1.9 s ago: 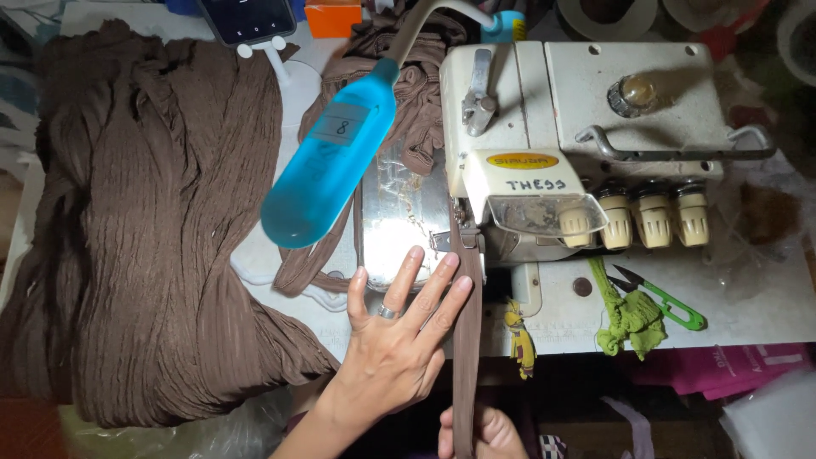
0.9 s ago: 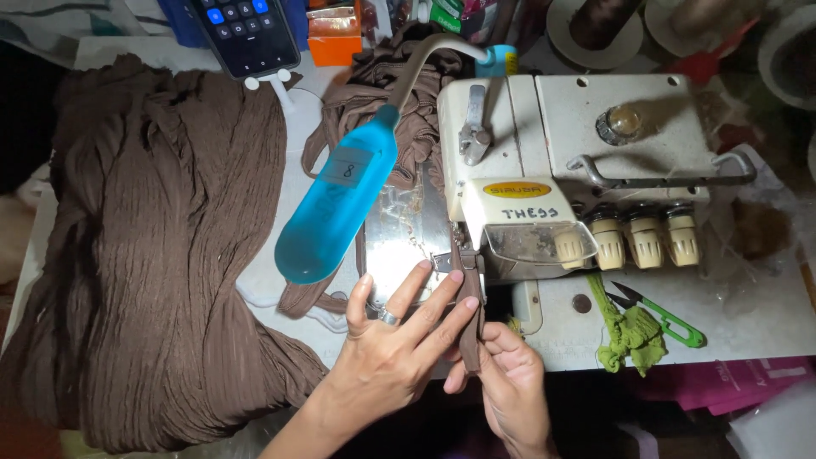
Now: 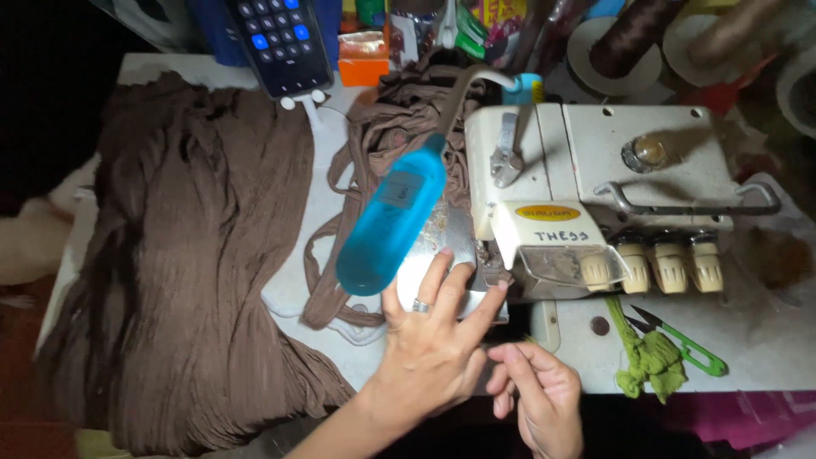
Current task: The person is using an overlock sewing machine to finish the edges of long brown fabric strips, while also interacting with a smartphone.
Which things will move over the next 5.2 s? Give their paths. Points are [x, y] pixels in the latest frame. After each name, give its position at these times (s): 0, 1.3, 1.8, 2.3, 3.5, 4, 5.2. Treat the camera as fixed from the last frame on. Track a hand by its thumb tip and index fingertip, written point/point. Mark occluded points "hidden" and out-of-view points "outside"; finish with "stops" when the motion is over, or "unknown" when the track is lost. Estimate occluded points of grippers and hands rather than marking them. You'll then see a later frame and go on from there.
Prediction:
long brown fabric strip: hidden hidden hidden hidden hidden [341, 360] [479, 367]
left hand: [483, 346]/[501, 287] outside outside unknown

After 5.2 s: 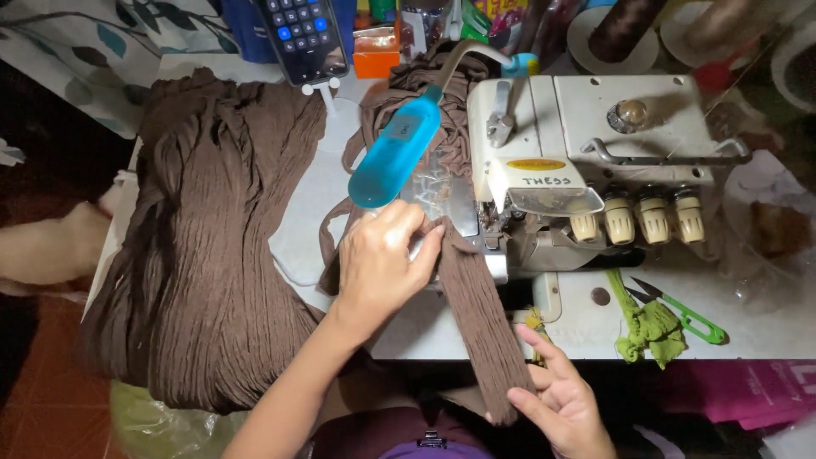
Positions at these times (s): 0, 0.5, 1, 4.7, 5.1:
long brown fabric strip: [482, 319] [507, 318] [521, 327] [493, 337] [492, 326]
left hand: [437, 226]/[409, 242] [433, 268]/[444, 241] [433, 266]/[430, 270] [465, 322]/[487, 265] [465, 324]/[486, 267]
right hand: [512, 394]/[524, 327] [519, 391]/[551, 373] [591, 388]/[591, 385] [487, 442]/[478, 447] [485, 413]/[480, 412]

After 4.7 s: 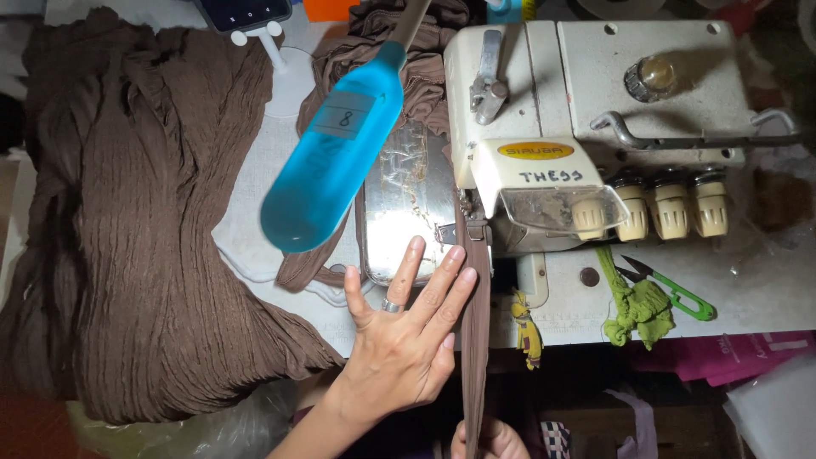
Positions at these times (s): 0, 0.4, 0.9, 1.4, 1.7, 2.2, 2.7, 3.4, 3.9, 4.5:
long brown fabric strip: [476, 325] [475, 318] [474, 317] [475, 303] [477, 276] [479, 249] [486, 211] [255, 72] [281, 138] [281, 138]
left hand: [446, 336]/[472, 272] [446, 339]/[470, 275] [444, 337]/[473, 279] [446, 346]/[475, 283] [449, 340]/[477, 284] [442, 324]/[473, 275] [483, 298]/[494, 232] [134, 84]/[128, 89] [259, 367]/[241, 377] [239, 351]/[206, 355]
right hand: [469, 430]/[460, 437] [468, 416]/[462, 413] [462, 430]/[454, 409] [463, 378]/[455, 353] [473, 345]/[465, 339] [486, 297]/[478, 299] [492, 321]/[484, 318] [474, 360]/[468, 357] [422, 393]/[417, 389] [409, 398]/[402, 397]

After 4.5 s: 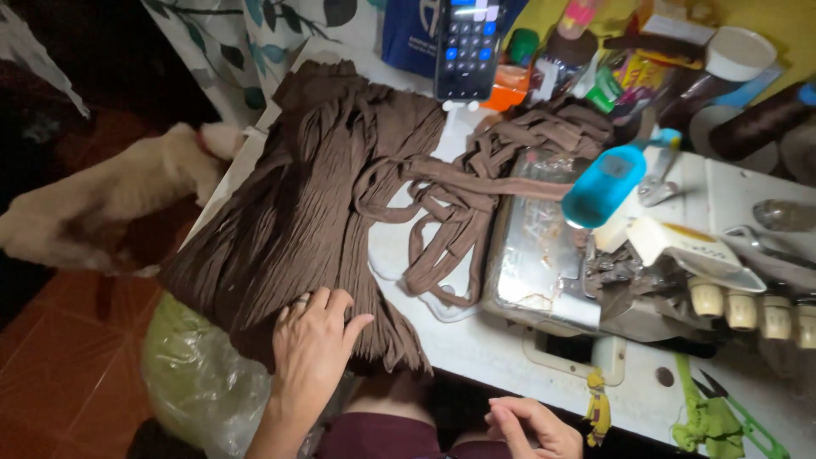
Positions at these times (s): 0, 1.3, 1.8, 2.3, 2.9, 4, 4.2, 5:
left hand: [369, 318]/[344, 312] [458, 80]/[429, 4] [460, 98]/[436, 27] [470, 81]/[433, 9] outside [480, 71]/outside [475, 52]/outside [459, 64]/outside
right hand: [496, 406]/[490, 404] [589, 365]/[588, 360] [588, 365]/[585, 359] [588, 365]/[587, 361] [585, 367]/[585, 361] [589, 361]/[586, 354] stops

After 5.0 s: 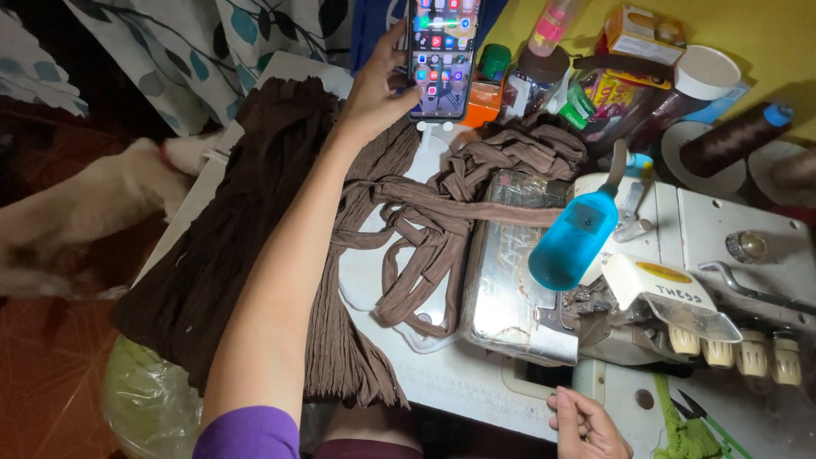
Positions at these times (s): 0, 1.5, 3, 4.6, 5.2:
long brown fabric strip: hidden hidden [396, 353] [541, 400] [529, 404]
left hand: [424, 89]/[407, 23] [276, 397]/[276, 389] [357, 275]/[377, 269] [487, 335]/[512, 325] [503, 310]/[513, 302]
right hand: [563, 392]/[562, 385] [335, 350]/[353, 330] unknown

